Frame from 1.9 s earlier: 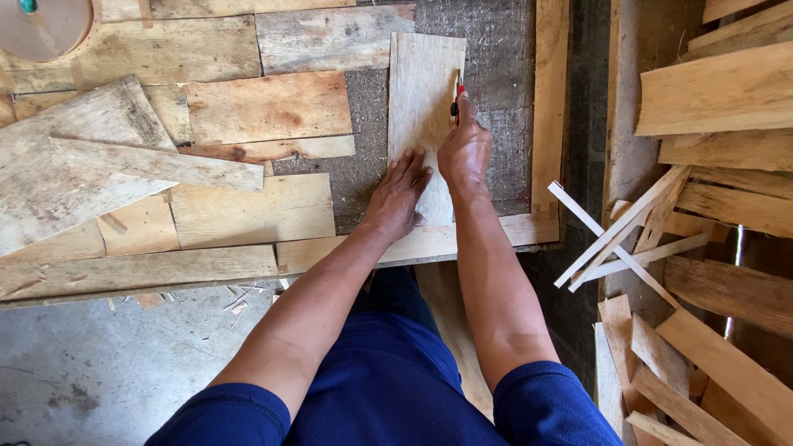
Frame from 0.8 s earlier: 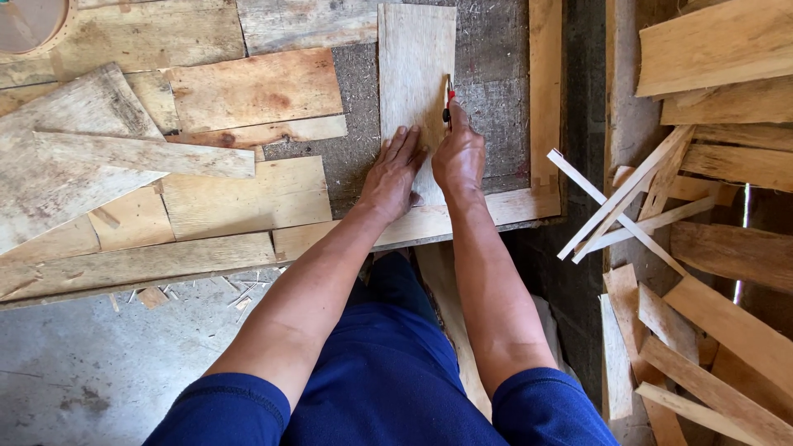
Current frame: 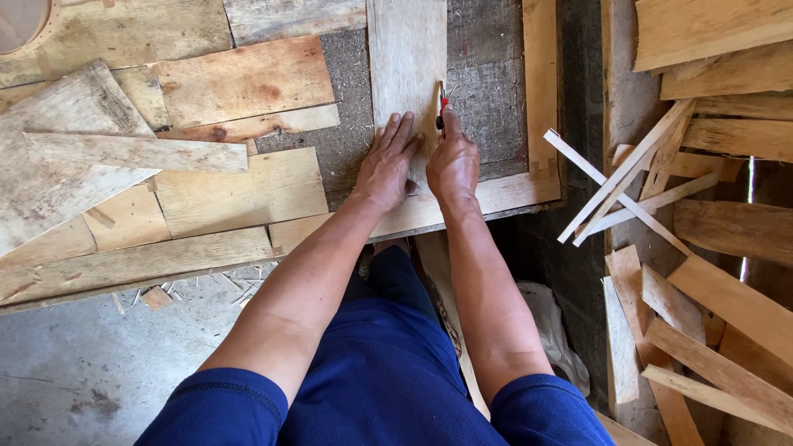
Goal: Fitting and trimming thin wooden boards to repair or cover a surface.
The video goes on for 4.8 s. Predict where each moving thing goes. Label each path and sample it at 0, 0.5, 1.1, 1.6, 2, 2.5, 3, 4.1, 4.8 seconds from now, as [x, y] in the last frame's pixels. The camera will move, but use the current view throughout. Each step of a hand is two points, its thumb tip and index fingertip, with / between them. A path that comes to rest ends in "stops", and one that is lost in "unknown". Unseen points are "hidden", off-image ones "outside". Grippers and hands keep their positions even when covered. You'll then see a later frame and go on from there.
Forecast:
red utility knife: [442, 107] [442, 123] [442, 143] [441, 159] [442, 175] [440, 192] [442, 204] [440, 213] [441, 215]
left hand: [410, 187]/[421, 133] [408, 186]/[419, 131] [408, 189]/[419, 134] [409, 190]/[419, 134] [413, 192]/[419, 133] [413, 191]/[419, 133] [413, 190]/[419, 132] [425, 192]/[413, 123] [425, 194]/[413, 126]
right hand: [447, 141]/[448, 109] [445, 159]/[447, 127] [444, 177]/[446, 145] [445, 193]/[448, 161] [445, 208]/[447, 177] [442, 222]/[446, 193] [445, 235]/[448, 206] [441, 243]/[444, 214] [444, 245]/[444, 218]

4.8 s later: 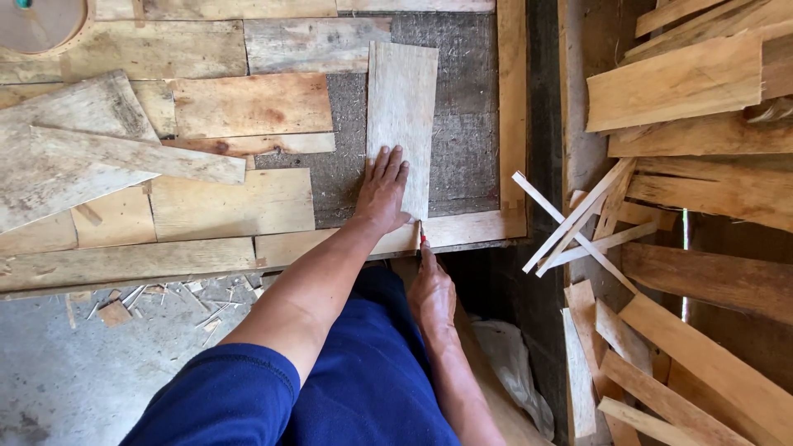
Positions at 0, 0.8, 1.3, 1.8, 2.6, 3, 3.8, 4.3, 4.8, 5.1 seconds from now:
red utility knife: [423, 240] [447, 180] [441, 71] [438, 69] [436, 75] [432, 117] [428, 183] [428, 206] [426, 238] [447, 218]
left hand: [410, 221]/[404, 160] [397, 183]/[402, 155] [398, 183]/[401, 152] [396, 188]/[403, 150] [399, 179]/[404, 152] [400, 180]/[405, 151] [404, 196]/[408, 155] [405, 199]/[408, 156] [410, 216]/[407, 159] [411, 208]/[403, 158]
right hand: [423, 268]/[425, 244] [445, 197]/[451, 168] [440, 92]/[446, 62] [441, 90]/[447, 57] [449, 106]/[446, 73] [441, 149]/[440, 120] [431, 209]/[431, 182] [429, 234]/[431, 208] [428, 265]/[432, 239] [435, 232]/[448, 222]

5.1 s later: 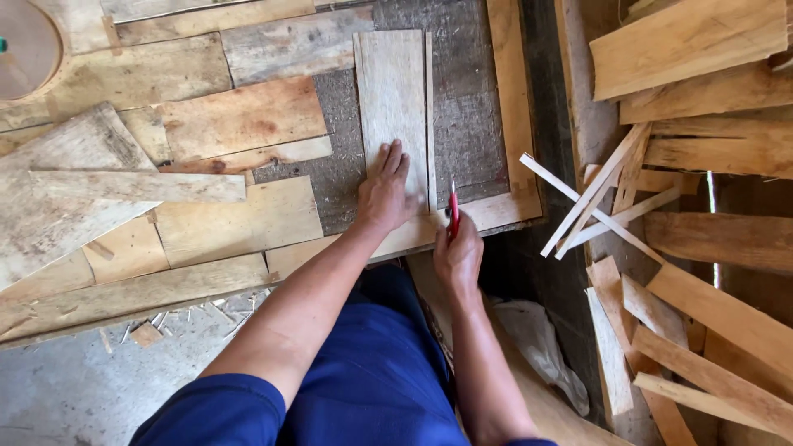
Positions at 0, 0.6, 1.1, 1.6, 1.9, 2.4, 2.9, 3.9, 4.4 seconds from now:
pale wide wooden veneer board: [394, 123] [392, 117] [393, 119] [336, 104] [327, 137] [384, 166] [398, 175] stops
red utility knife: [454, 208] [459, 166] [480, 69] [459, 171] [448, 176] [508, 151] [517, 149] [499, 158] [504, 159]
thin wooden offcut strip: [430, 123] [454, 89] [450, 17] [418, 45] stops
left hand: [415, 202]/[401, 151] [364, 167]/[353, 165] [375, 168]/[366, 160] [381, 167]/[379, 164] [376, 184]/[371, 180] [284, 233]/[290, 229] [291, 222]/[302, 205] [302, 223]/[310, 208] [321, 210]/[317, 202]
right hand: [443, 224]/[456, 211] [441, 181]/[457, 180] [465, 92]/[481, 87] [427, 181]/[452, 168] [423, 181]/[429, 179] [482, 163]/[495, 154] [494, 164]/[503, 158] [485, 174]/[491, 173] [491, 175]/[496, 173]

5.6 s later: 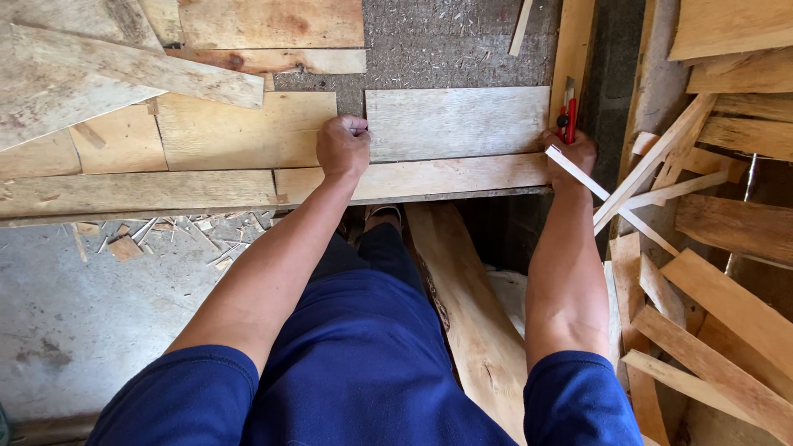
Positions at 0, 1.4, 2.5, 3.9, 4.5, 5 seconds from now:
pale wide wooden veneer board: [457, 123] [460, 122] [378, 58] [364, 45] stops
red utility knife: [569, 115] [573, 118] [508, 64] [472, 63] [471, 69] [469, 72]
left hand: [369, 133]/[366, 128] [377, 133]/[371, 126] [272, 62]/[272, 50] [436, 95]/[452, 75] [436, 95]/[454, 69] [434, 93]/[453, 68]
right hand: [545, 134]/[549, 133] [548, 133]/[554, 137] [487, 83]/[487, 80] [470, 94]/[482, 61] [467, 102]/[481, 65] [468, 108]/[477, 71]

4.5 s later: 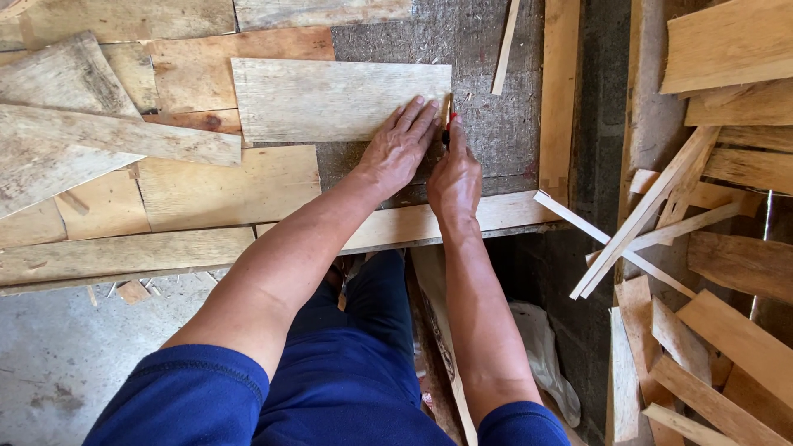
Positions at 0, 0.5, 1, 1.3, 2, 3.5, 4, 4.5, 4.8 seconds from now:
red utility knife: [450, 120] [449, 123] [449, 128] [449, 130] [450, 141] [449, 154] [462, 153] [454, 107] [453, 113]
left hand: [418, 146]/[435, 118] [416, 143]/[434, 117] [416, 143]/[435, 116] [414, 142]/[435, 114] [415, 143]/[435, 114] [412, 148]/[439, 126] [408, 149]/[437, 127] [417, 145]/[430, 139] [418, 147]/[432, 139]
right hand: [449, 152]/[460, 116] [451, 158]/[457, 121] [451, 162]/[460, 123] [452, 163]/[460, 127] [451, 171]/[457, 134] [450, 186]/[458, 149] [463, 180]/[470, 140] [459, 138]/[465, 101] [456, 144]/[462, 106]

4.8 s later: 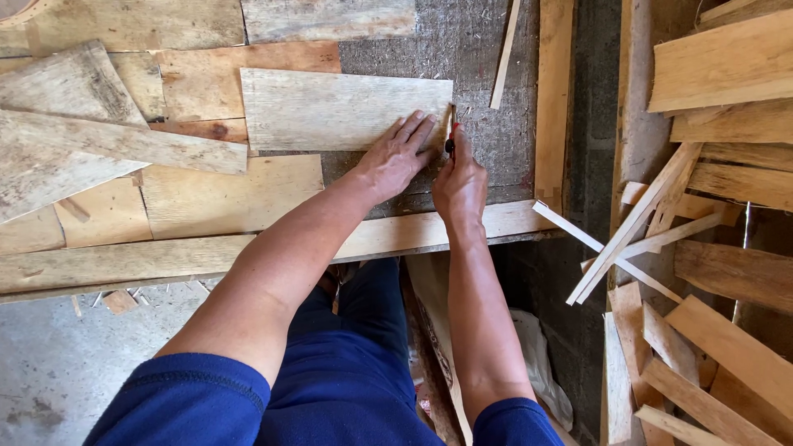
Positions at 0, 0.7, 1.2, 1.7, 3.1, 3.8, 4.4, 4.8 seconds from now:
red utility knife: [454, 131] [460, 126] [453, 132] [449, 158] [455, 162] [454, 119] [446, 149] [445, 177]
right hand: [456, 161]/[462, 125] [465, 160]/[471, 120] [457, 157]/[462, 126] [452, 181]/[457, 151] [457, 185]/[463, 149] [457, 146]/[464, 113] [451, 172]/[454, 145] [449, 202]/[454, 168]

